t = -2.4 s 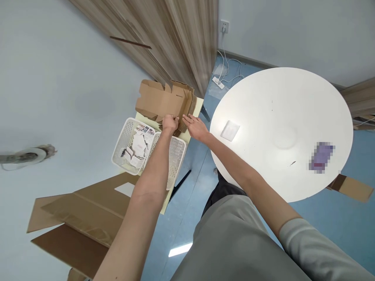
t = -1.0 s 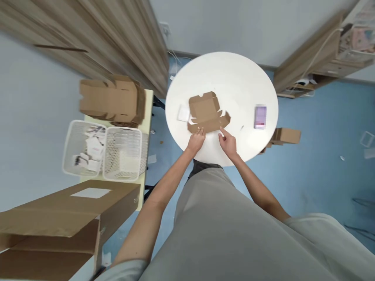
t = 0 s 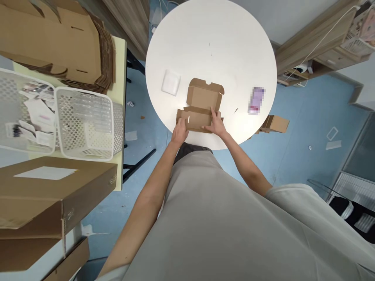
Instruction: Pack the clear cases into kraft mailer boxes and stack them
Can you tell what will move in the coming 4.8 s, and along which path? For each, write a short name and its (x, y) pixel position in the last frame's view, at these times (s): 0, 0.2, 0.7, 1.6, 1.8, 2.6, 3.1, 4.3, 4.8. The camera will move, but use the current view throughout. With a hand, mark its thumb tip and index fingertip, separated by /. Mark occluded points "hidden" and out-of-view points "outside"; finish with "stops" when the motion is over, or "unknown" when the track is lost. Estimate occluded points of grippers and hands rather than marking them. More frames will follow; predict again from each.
clear case with white insert: (171, 82) (171, 82) (171, 82) (171, 82) (171, 82) (171, 82) (171, 82) (171, 82) (170, 95)
left hand: (185, 131)/(187, 117) (182, 129)/(181, 110) (185, 123)/(188, 114) (186, 123)/(186, 120) (183, 123)/(185, 121) (186, 122)/(186, 120) (187, 122)/(187, 119) (171, 91)/(162, 81) (165, 101)/(163, 96)
right hand: (201, 126)/(210, 104) (201, 137)/(210, 113) (203, 131)/(210, 113) (200, 134)/(208, 112) (200, 132)/(208, 113) (216, 128)/(216, 132) (207, 125)/(209, 127) (214, 131)/(217, 140) (206, 122)/(206, 126)

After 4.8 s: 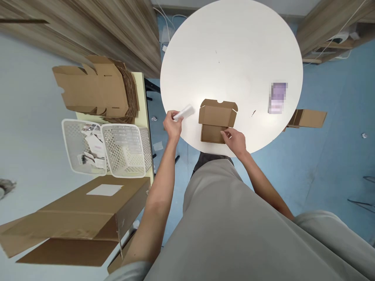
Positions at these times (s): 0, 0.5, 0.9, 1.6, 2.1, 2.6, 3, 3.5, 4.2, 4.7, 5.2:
kraft mailer box: (217, 122) (216, 120) (216, 120) (216, 120) (216, 120) (214, 122) (214, 122) (216, 140) (215, 142) (214, 125) (213, 126)
clear case with white insert: (184, 113) (206, 139) (216, 135) (217, 133) (218, 135) (218, 138) (218, 138) hidden hidden hidden hidden
left hand: (181, 118)/(179, 112) (202, 138)/(203, 134) (211, 131)/(210, 129) (209, 130)/(208, 129) (211, 132)/(208, 132) (199, 118)/(196, 111) (201, 113)/(193, 104) (201, 142)/(206, 134) (201, 150)/(203, 141) (200, 137)/(204, 131) (202, 139)/(204, 132)
right hand: (222, 131)/(222, 135) (209, 137)/(206, 132) (218, 133)/(218, 130) (219, 131)/(218, 131) (218, 131)/(218, 129) (225, 111)/(227, 107) (229, 109)/(231, 101) (230, 144)/(225, 135) (226, 151)/(223, 143) (227, 135)/(223, 131) (225, 137)/(224, 128)

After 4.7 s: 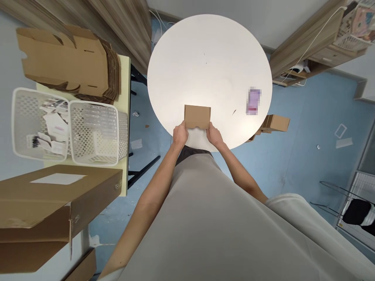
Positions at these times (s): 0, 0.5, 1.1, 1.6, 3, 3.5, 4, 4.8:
right hand: (209, 129)/(206, 126) (207, 133)/(208, 125) (208, 129)/(207, 125) (209, 127)/(207, 122) (209, 113)/(217, 126) (206, 115)/(207, 120) (206, 118)/(206, 124) (208, 119)/(208, 122)

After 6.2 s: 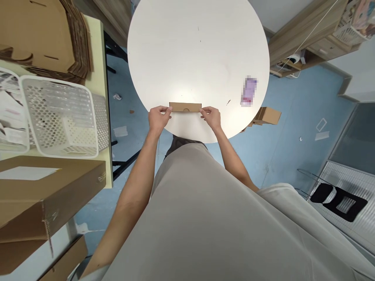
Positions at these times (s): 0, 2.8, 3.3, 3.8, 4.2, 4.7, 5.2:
kraft mailer box: (185, 108) (266, 114) (264, 115) (270, 115) stops
right hand: (199, 107)/(200, 111) (273, 120)/(272, 120) (270, 120)/(270, 120) (274, 121)/(275, 121) (278, 121)/(276, 120) (219, 121)/(217, 119) (128, 130)/(130, 127)

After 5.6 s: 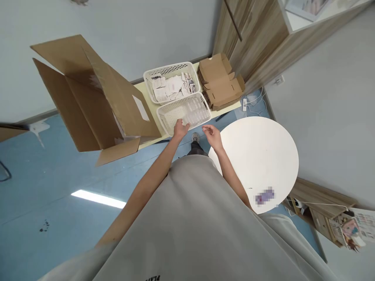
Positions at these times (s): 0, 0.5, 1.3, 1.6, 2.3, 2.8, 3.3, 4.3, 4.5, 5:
empty clear hinged case: hidden hidden (173, 119) (202, 129) (224, 172) (218, 174) (223, 173) (231, 162) (233, 150) (233, 142)
left hand: (191, 123)/(182, 118) (190, 124)/(182, 122) (178, 118)/(175, 114) (199, 131)/(200, 126) (225, 176)/(227, 168) (219, 181)/(225, 169) (211, 182)/(223, 164) (218, 172)/(226, 158) (218, 155)/(221, 143) (217, 130)/(217, 122)
right hand: (202, 128)/(202, 128) (203, 116)/(202, 119) (198, 123)/(199, 123) (205, 132)/(208, 131) (220, 179)/(224, 175) (216, 187)/(220, 176) (239, 180)/(233, 172) (233, 168)/(232, 165) (237, 154)/(234, 154) (235, 143)/(235, 145)

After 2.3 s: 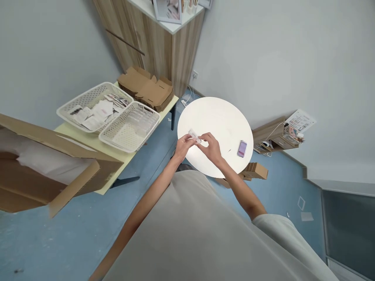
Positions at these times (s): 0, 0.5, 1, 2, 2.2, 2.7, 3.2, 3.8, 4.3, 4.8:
empty clear hinged case: (195, 137) (189, 137) (190, 131) (195, 129) (193, 124) stops
left hand: (196, 138)/(196, 136) (193, 141)/(194, 135) (187, 143)/(189, 130) (191, 141)/(191, 132) (184, 133)/(181, 127) (170, 118)/(167, 115) (162, 111)/(160, 111) (137, 108)/(135, 110) (126, 118)/(123, 121) (129, 118)/(127, 119)
right hand: (194, 142)/(197, 139) (192, 143)/(192, 138) (201, 122)/(197, 128) (198, 129)/(198, 132) (197, 123)/(196, 128) (195, 126)/(196, 127) (196, 127)/(197, 128) (153, 97)/(154, 99) (120, 103)/(121, 106) (117, 96)/(120, 97)

